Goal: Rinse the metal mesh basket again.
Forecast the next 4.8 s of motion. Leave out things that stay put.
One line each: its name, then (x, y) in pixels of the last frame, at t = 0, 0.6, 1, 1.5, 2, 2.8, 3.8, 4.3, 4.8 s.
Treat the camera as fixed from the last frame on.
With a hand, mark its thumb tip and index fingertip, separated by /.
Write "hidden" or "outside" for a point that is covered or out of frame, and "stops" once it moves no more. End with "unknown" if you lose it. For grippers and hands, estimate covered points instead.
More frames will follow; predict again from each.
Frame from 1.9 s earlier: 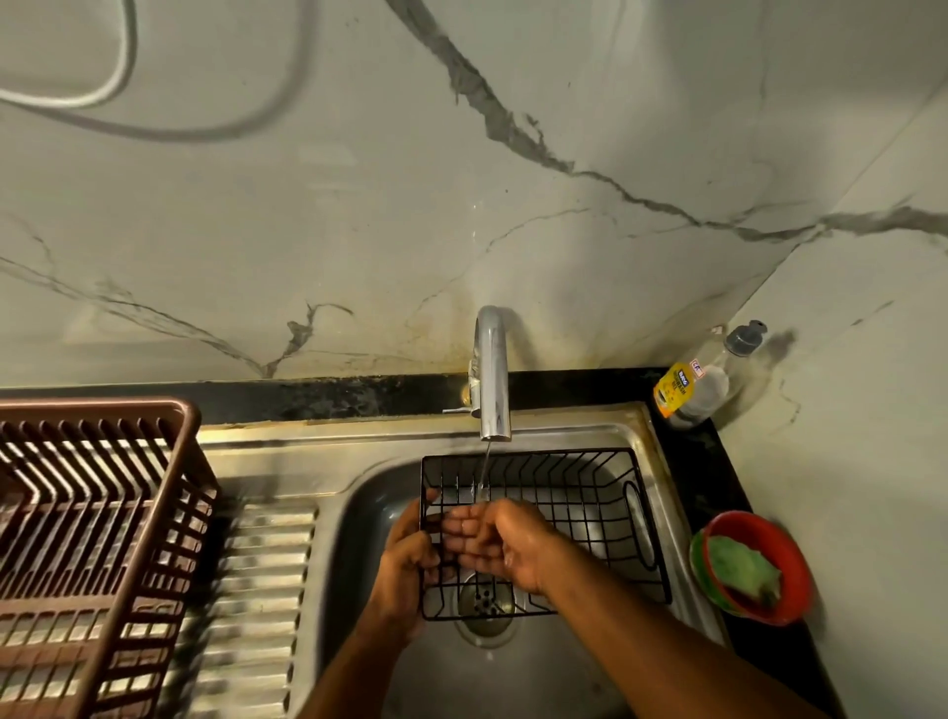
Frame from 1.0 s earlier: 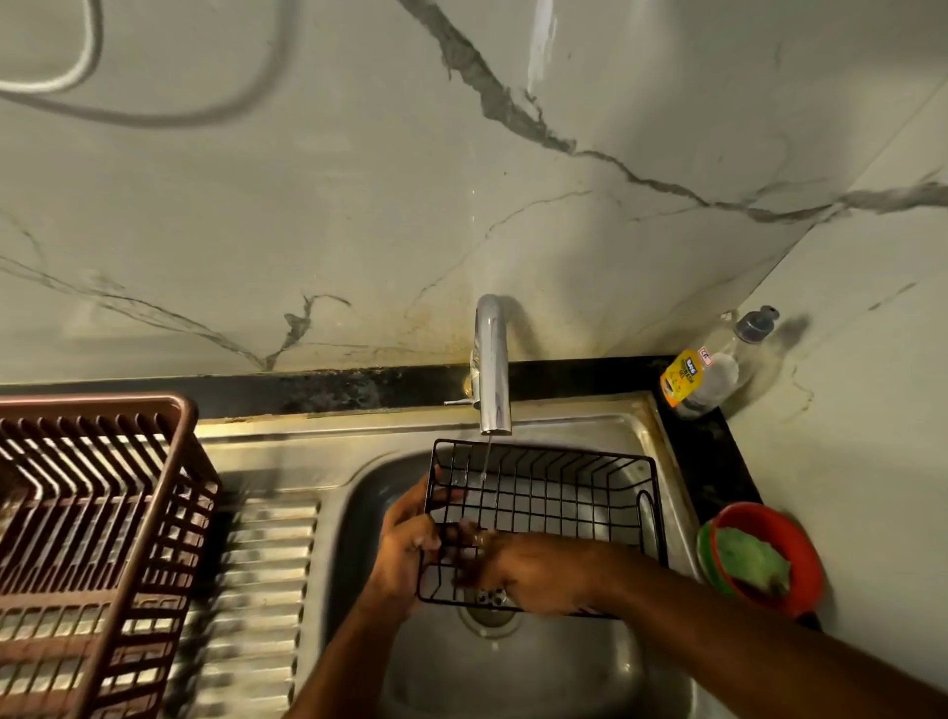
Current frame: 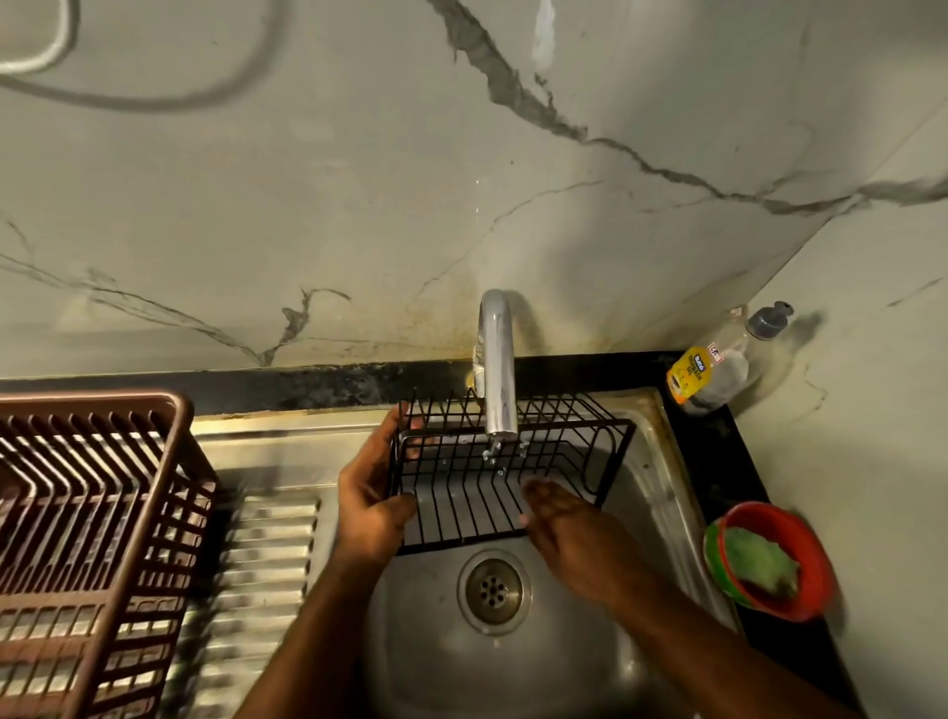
black wire mesh basket: (507, 471) (518, 461) (513, 468) (522, 464) (507, 456) (504, 450) (503, 484) (503, 477) (545, 469)
left hand: (413, 503)/(403, 419) (420, 494)/(411, 406) (423, 481)/(424, 393) (494, 441)/(492, 348) (457, 496)/(448, 437) (445, 469)/(458, 420) (483, 479)/(461, 409) (440, 517)/(404, 456) (451, 500)/(445, 443)
right hand: (522, 517)/(516, 479) (474, 523)/(472, 468) (506, 552)/(521, 483) (543, 519)/(545, 499) (474, 544)/(469, 564) (469, 582)/(429, 507) (518, 514)/(528, 473) (493, 535)/(486, 527) (460, 519)/(502, 493)

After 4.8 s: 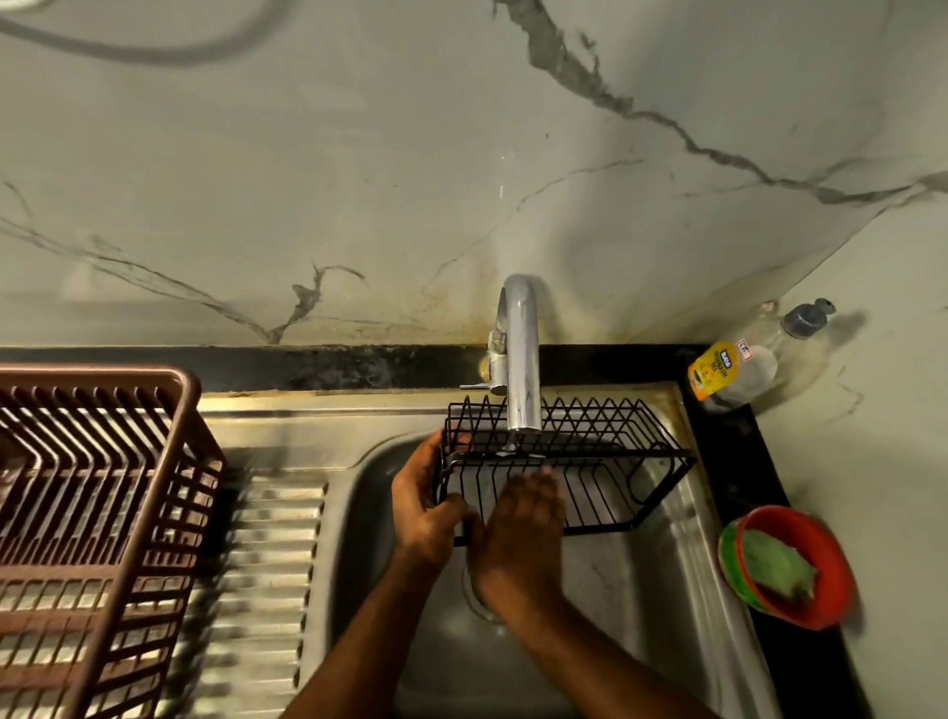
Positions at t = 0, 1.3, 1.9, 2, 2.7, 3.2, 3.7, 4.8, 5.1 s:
black wire mesh basket: (560, 463) (512, 474) (481, 458) (494, 461) (506, 459) (530, 568) (519, 578) (516, 597) (500, 603)
left hand: (463, 491)/(458, 432) (444, 486)/(441, 410) (454, 502)/(434, 464) (450, 494)/(447, 466) (457, 474)/(472, 446) (496, 509)/(486, 478) (485, 457)/(482, 460) (408, 447)/(437, 465) (380, 461)/(413, 480)
right hand: (470, 510)/(513, 484) (567, 504)/(588, 488) (483, 512)/(487, 536) (499, 524)/(541, 538) (467, 574)/(442, 535) (511, 430)/(512, 413) (487, 442)/(472, 408) (505, 446)/(499, 445) (501, 454)/(496, 435)

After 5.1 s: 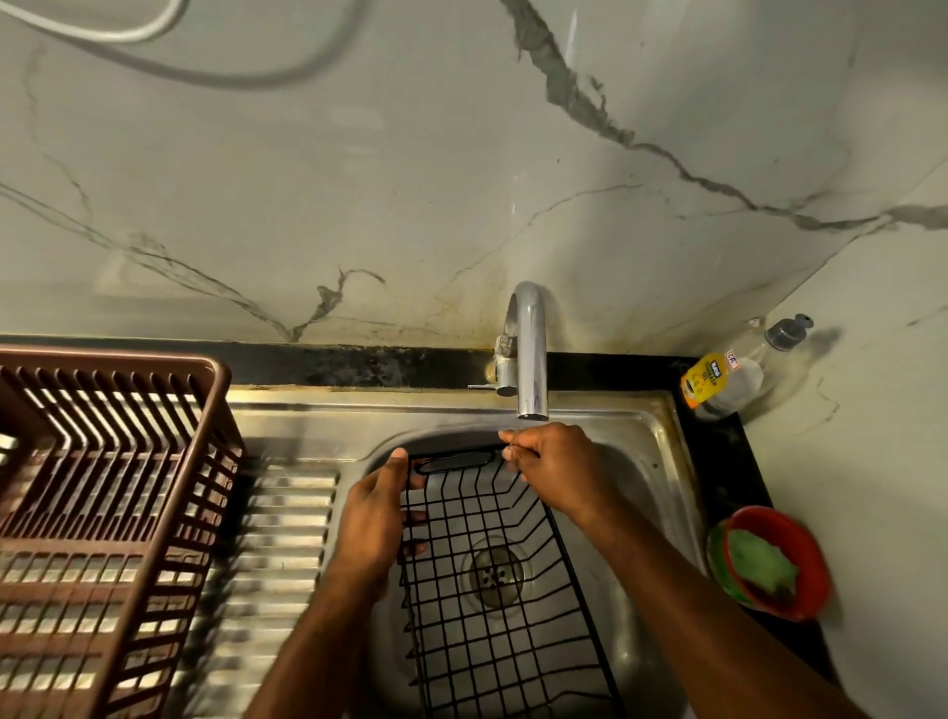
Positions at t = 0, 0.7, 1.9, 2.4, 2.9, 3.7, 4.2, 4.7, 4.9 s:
black wire mesh basket: (502, 586) (496, 590) (461, 520) (417, 493) (404, 490) (419, 578) (396, 545) (403, 509) (415, 505)
left hand: (395, 449)/(423, 470) (364, 474)/(398, 482) (309, 443)/(343, 445) (263, 459)/(283, 452) (236, 539)/(254, 517) (314, 572)/(328, 563) (290, 553)/(310, 543) (371, 580)/(323, 550) (434, 589)/(349, 567)
right hand: (505, 448)/(501, 431) (505, 454)/(514, 485) (508, 454)/(508, 458) (524, 454)/(522, 454) (518, 433)/(511, 428) (502, 438)/(505, 448) (512, 461)/(515, 474) (497, 440)/(498, 444) (501, 437)/(497, 443)

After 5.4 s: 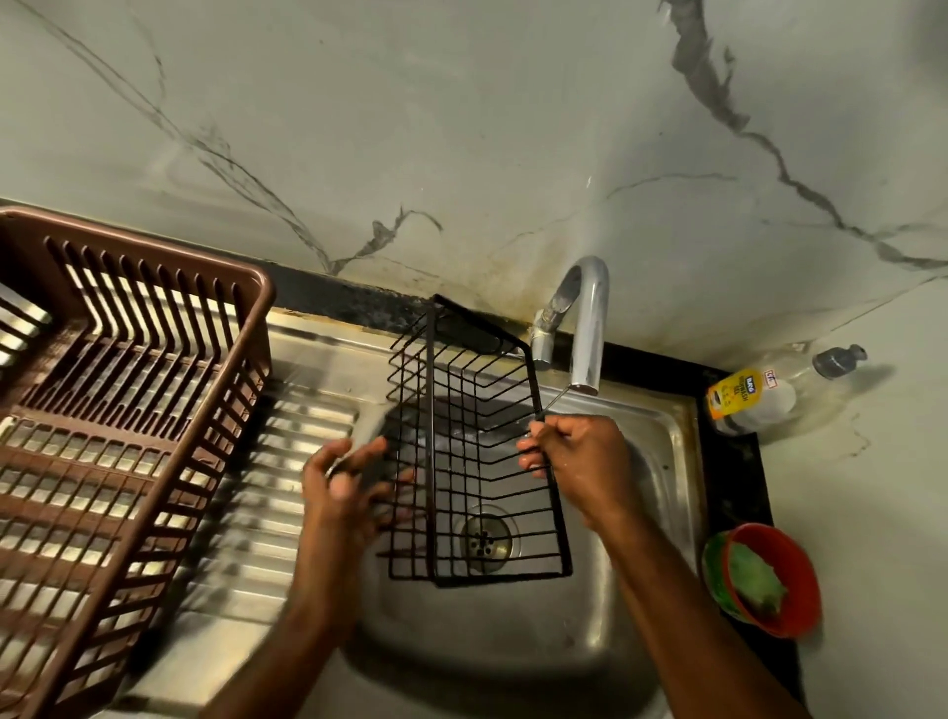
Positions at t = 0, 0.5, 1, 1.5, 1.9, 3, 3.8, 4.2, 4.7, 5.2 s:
black wire mesh basket: (471, 452) (452, 447) (430, 420) (410, 408) (410, 392) (451, 398) (549, 487) (553, 500) (533, 537) (533, 486)
left hand: (368, 453)/(353, 435) (416, 387)/(381, 393) (396, 363)/(332, 371) (441, 457)/(307, 409) (441, 428)/(323, 385) (385, 420)/(361, 405) (445, 420)/(442, 436) (479, 452)/(513, 474) (470, 474)/(491, 494) (478, 432)/(493, 466)
right hand: (536, 425)/(525, 434) (517, 410)/(509, 416) (536, 438)/(529, 437) (516, 400)/(520, 405) (510, 462)/(505, 474) (559, 412)/(552, 405) (643, 452)/(650, 415) (520, 595)/(490, 550) (524, 458)/(556, 403) (476, 459)/(529, 405)

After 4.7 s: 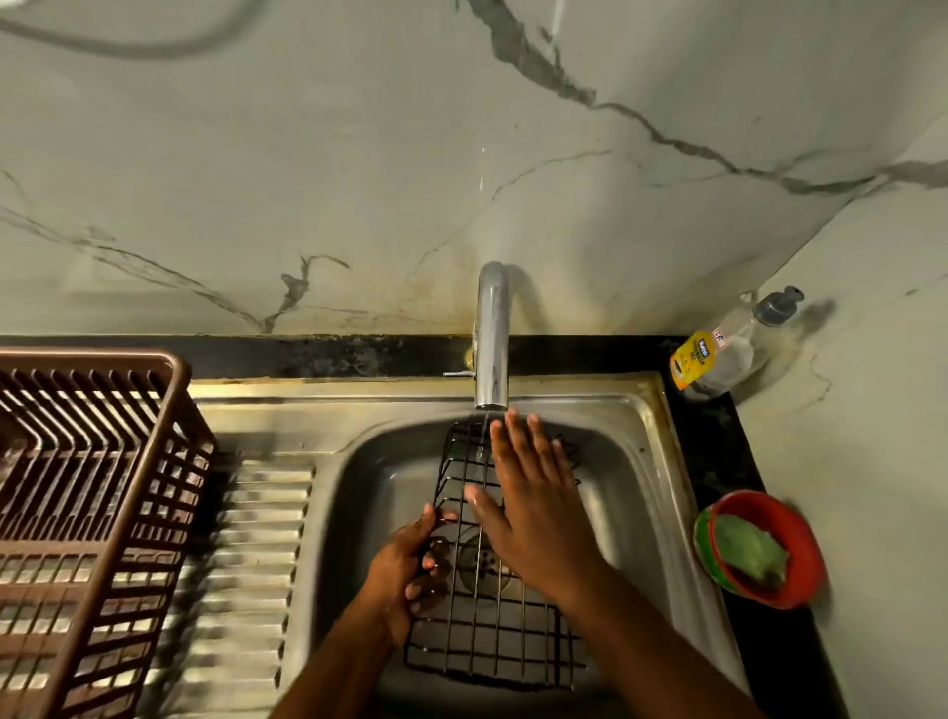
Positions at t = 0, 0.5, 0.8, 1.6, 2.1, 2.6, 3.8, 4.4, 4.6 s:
black wire mesh basket: (501, 560) (489, 508) (490, 508) (458, 490) (471, 487) (484, 479) (480, 519) (498, 549) (506, 541)
left hand: (431, 507)/(458, 523) (424, 465)/(454, 493) (419, 474)/(440, 496) (370, 459)/(407, 458) (389, 369)/(409, 377) (476, 417)/(439, 354) (476, 365)/(459, 341) (520, 407)/(499, 384) (538, 429)/(521, 378)
right hand: (470, 483)/(497, 416) (417, 496)/(466, 426) (446, 395)/(515, 335) (546, 414)/(503, 453) (539, 403)/(527, 453) (520, 383)/(495, 415) (497, 408)/(465, 432) (523, 440)/(490, 478) (545, 430)/(506, 450)

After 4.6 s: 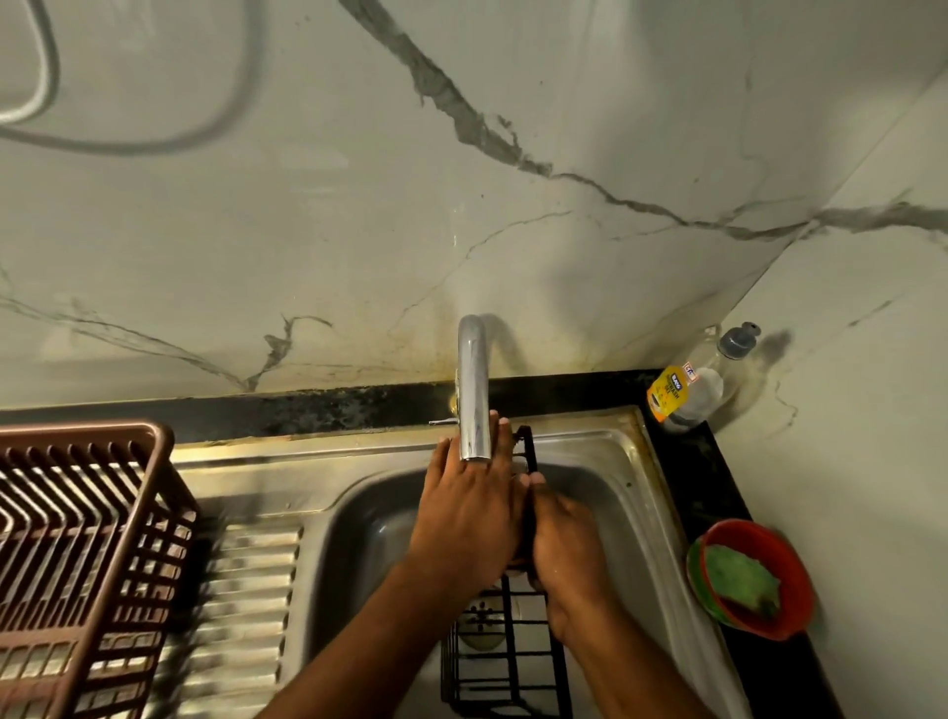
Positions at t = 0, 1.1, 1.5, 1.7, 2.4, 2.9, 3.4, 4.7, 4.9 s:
black wire mesh basket: (501, 593) (536, 605) (513, 589) (518, 575) (535, 529) (535, 551) (501, 527) (506, 558) (500, 557)
left hand: (525, 475)/(505, 424) (493, 453)/(498, 464) (423, 449)/(456, 459) unknown
right hand: (531, 476)/(495, 497) (574, 496)/(579, 555) (571, 494)/(569, 545) unknown

